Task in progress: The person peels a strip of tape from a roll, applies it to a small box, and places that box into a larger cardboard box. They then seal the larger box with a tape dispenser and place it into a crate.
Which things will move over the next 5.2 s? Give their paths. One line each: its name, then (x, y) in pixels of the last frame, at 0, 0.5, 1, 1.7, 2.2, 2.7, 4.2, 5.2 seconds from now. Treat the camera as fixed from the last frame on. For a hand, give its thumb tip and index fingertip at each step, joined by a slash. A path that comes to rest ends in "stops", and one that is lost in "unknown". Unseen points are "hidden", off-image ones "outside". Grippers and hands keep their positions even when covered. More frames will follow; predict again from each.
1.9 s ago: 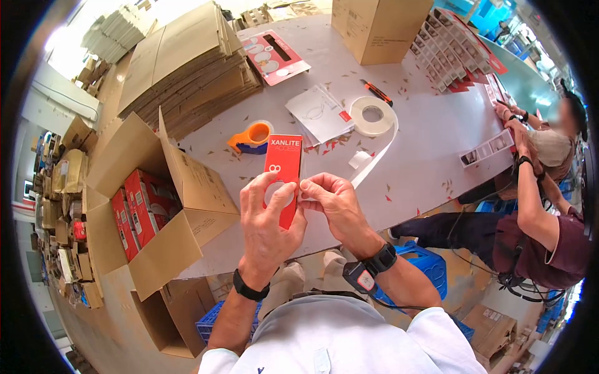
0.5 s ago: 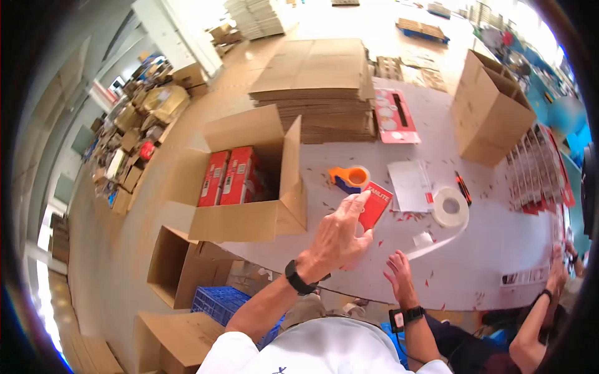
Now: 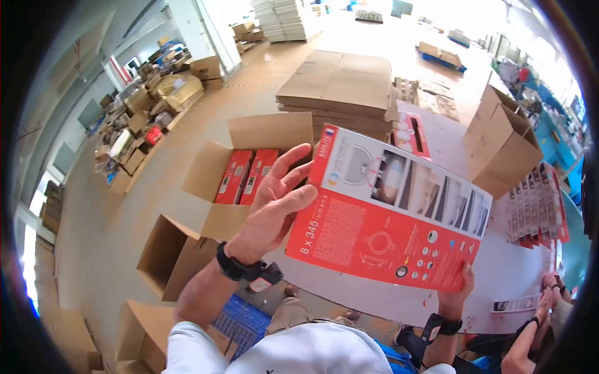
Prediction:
red Xanlite product box: (393, 208) (331, 150) (270, 135) (271, 147) (286, 183) (280, 182) stops
left hand: (312, 187)/(308, 148) (244, 204)/(255, 187) (235, 224)/(249, 186) (232, 223)/(247, 184) (231, 222)/(248, 187) (232, 225)/(248, 194) unknown
right hand: (467, 268)/(461, 251) (359, 178)/(441, 115) (260, 126)/(302, 71) (258, 133)/(298, 96) (267, 178)/(285, 177) (268, 187)/(283, 181) (393, 300)/(395, 290) (383, 311)/(388, 305)

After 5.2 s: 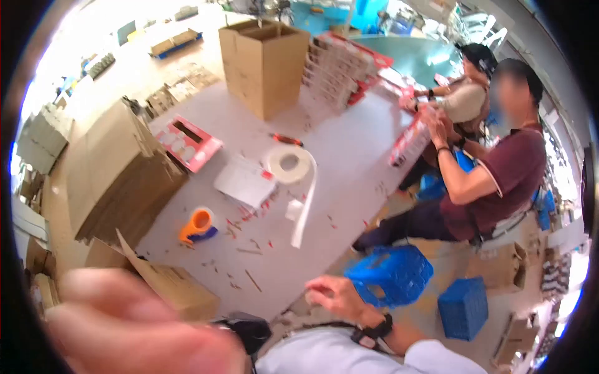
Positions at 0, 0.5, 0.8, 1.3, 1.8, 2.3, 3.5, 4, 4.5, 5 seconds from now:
red Xanlite product box: (409, 142) (409, 142) (409, 142) (409, 142) (409, 142) (409, 142) (243, 194) (234, 233) (206, 262) (207, 270)
right hand: (312, 290)/(309, 281) (317, 273)/(312, 266) (319, 268)/(312, 261) (328, 272)/(322, 263) (324, 285)/(320, 275) (310, 297)/(304, 289) (282, 215)/(270, 207) (273, 223)/(270, 197) (301, 241)/(298, 229) (310, 222)/(302, 217)

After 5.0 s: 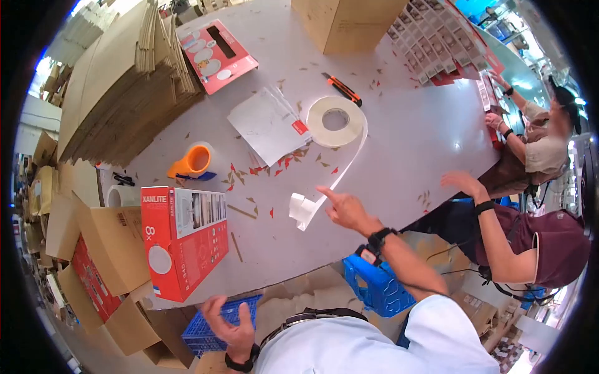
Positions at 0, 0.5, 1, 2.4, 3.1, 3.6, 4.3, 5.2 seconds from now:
white tape strip trailing from a roll: (337, 182) (365, 155) (350, 173) (356, 177) (330, 175) (336, 173) (335, 179) (345, 184)
left hand: (241, 305)/(220, 297) (341, 214)/(334, 189) (347, 225)/(344, 216) (342, 223)/(345, 221) (345, 224)/(341, 219) (344, 225)/(341, 221) (341, 232)/(338, 227) (336, 236)/(339, 235)
right hand: (330, 210)/(322, 199) (355, 194)/(361, 198) (362, 189)/(359, 204) (359, 199)/(362, 206) (353, 217)/(355, 214) (353, 216)/(354, 213) (348, 224)/(352, 220) (343, 216)/(349, 226)

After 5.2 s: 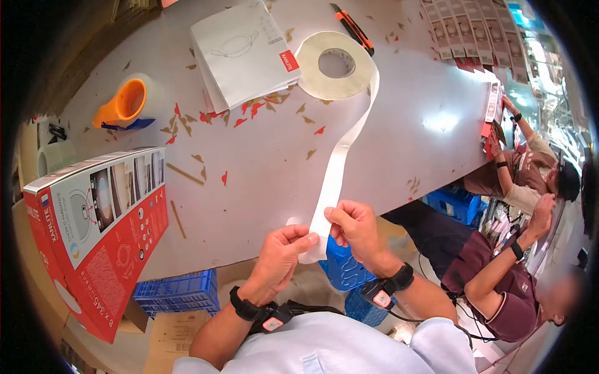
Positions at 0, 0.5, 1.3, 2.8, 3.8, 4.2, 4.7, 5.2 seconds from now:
white tape strip trailing from a roll: (338, 161) (318, 154) (337, 160) (337, 156) (309, 154) (327, 160) (329, 154) (338, 150)
left hand: (313, 235)/(317, 231) (313, 231)/(316, 227) (312, 244)/(313, 238) (307, 237)/(310, 229) (302, 233)/(302, 230) (304, 242)/(299, 238) (297, 241)/(301, 236) (303, 230)/(312, 229)
right hand: (327, 208)/(333, 224) (331, 226)/(332, 221) (329, 237)/(327, 234) (319, 205)/(320, 223) (313, 233)/(321, 233) (311, 234)/(313, 230) (311, 223)/(314, 223) (320, 196)/(318, 213)

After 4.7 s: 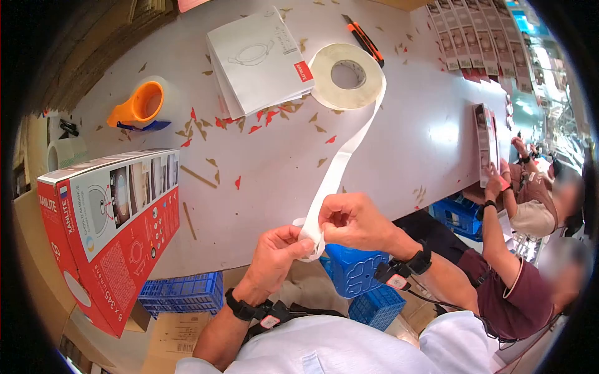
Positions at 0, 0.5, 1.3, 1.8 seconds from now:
white tape strip trailing from a roll: (341, 162) (349, 159) (358, 162) (360, 161)
left hand: (309, 244)/(312, 240) (314, 234)/(323, 234) (322, 232)/(326, 227) (322, 230)/(326, 226)
right hand: (322, 227)/(325, 228) (331, 202)/(329, 218) (343, 201)/(342, 215) (341, 202)/(340, 217)

